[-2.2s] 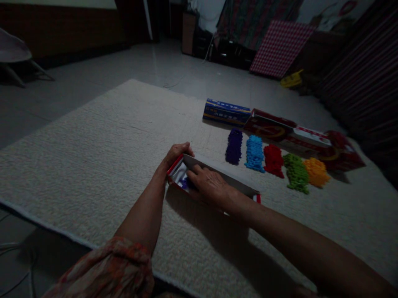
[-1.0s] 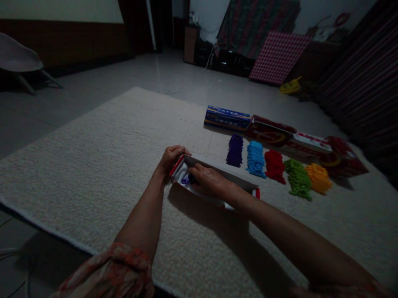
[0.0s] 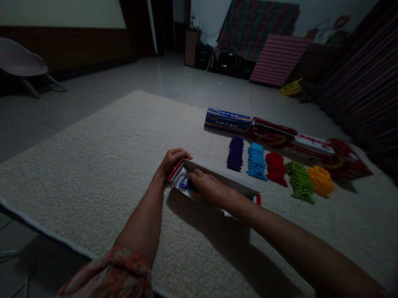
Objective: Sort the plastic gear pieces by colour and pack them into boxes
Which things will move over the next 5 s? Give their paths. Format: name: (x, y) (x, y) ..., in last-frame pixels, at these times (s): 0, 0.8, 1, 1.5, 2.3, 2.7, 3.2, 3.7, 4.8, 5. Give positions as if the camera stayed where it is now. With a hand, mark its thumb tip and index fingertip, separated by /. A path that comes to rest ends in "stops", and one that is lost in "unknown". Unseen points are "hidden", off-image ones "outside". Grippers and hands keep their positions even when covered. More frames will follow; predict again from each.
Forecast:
purple solid square gear piece: hidden hidden hidden hidden (234, 166) (239, 163) (207, 199) stops
right hand: (194, 189)/(190, 185) (259, 162)/(254, 161) (247, 165)/(244, 160) (239, 166)/(236, 157) (239, 166)/(235, 163) (247, 165)/(246, 160) (215, 196)/(210, 194) (216, 207)/(212, 198) (253, 172)/(248, 173) (250, 161)/(246, 161)

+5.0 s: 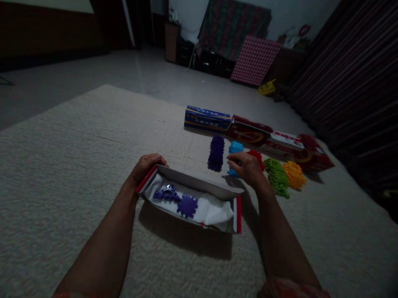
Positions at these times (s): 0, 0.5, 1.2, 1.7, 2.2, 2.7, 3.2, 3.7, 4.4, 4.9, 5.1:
purple square frame gear piece: hidden (214, 165) (213, 174) (213, 174) (213, 174) (212, 198) (210, 212) (207, 213) stops
right hand: (230, 162)/(226, 161) (220, 164)/(216, 160) (220, 169)/(219, 169) (214, 177)/(220, 176) (213, 179)/(216, 176) (217, 212)/(219, 199) (213, 223)/(210, 210) (210, 225)/(207, 208) (206, 221)/(206, 207) (206, 218)/(203, 207) (209, 216)/(207, 209)

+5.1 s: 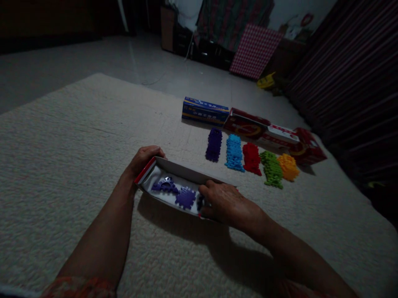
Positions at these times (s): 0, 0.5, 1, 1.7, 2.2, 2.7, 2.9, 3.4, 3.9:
purple four-pane square gear piece: hidden (211, 155) (211, 156) (210, 165) (208, 165) (208, 167) (208, 167) (208, 199) (208, 203)
right hand: (206, 205)/(204, 199) (218, 152)/(214, 147) (217, 155)/(213, 149) (215, 161)/(214, 162) (211, 171)/(212, 166) (214, 172)/(212, 168) (215, 172)/(213, 168) (221, 206)/(209, 193) (215, 211)/(209, 199)

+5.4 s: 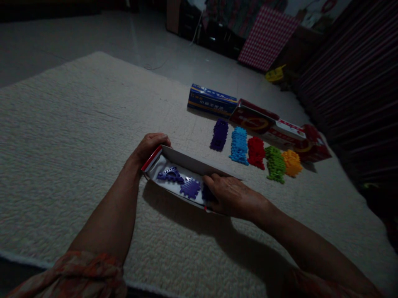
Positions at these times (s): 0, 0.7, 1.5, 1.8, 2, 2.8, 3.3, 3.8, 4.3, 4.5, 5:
purple four-pane square gear piece: (208, 193) (210, 192) (212, 195) (213, 195) (211, 194) (216, 195) stops
purple slotted square gear piece: hidden hidden hidden hidden hidden hidden (217, 144) (215, 147) (216, 151) (216, 153) (205, 176)
right hand: (211, 199)/(206, 187) (214, 203)/(208, 189) (214, 201)/(211, 188) (214, 203)/(212, 189) (211, 203)/(212, 188) (232, 145)/(228, 146) (221, 147)/(220, 137) (222, 147)/(219, 145) (218, 156)/(220, 149) (217, 159)/(219, 153) (212, 187)/(213, 176)

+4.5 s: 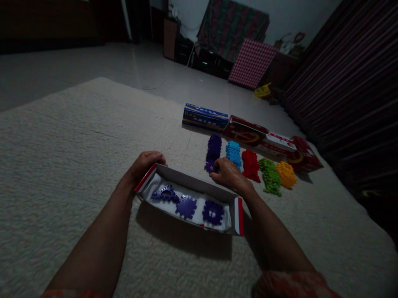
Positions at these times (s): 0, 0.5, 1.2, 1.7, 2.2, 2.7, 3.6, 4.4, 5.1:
purple slotted square gear piece: (211, 167) (199, 194) (187, 205) stops
purple square frame gear piece: hidden hidden hidden hidden hidden (213, 157) (204, 165) (195, 198) (211, 211)
right hand: (213, 173)/(214, 168) (206, 206)/(206, 193) (194, 217)/(193, 207) (194, 215)/(192, 206) (220, 157)/(216, 155) (218, 157)/(215, 151) (209, 163)/(206, 160) (204, 194)/(203, 195) (225, 204)/(218, 212)

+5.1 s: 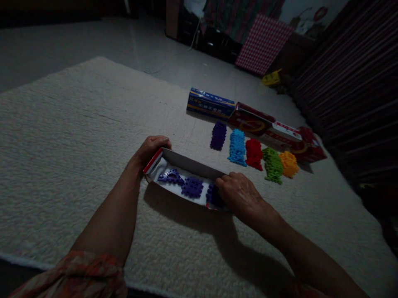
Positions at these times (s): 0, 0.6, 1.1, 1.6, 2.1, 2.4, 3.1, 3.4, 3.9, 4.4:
purple solid square gear piece: hidden (217, 143) (217, 143) (219, 141) (192, 187) stops
right hand: (228, 188)/(221, 195) (224, 144)/(221, 141) (220, 148)/(219, 139) (227, 143)/(225, 142) (201, 183)/(197, 182) (200, 180)/(193, 182) (229, 141)/(223, 140) (223, 144)/(219, 139) stops

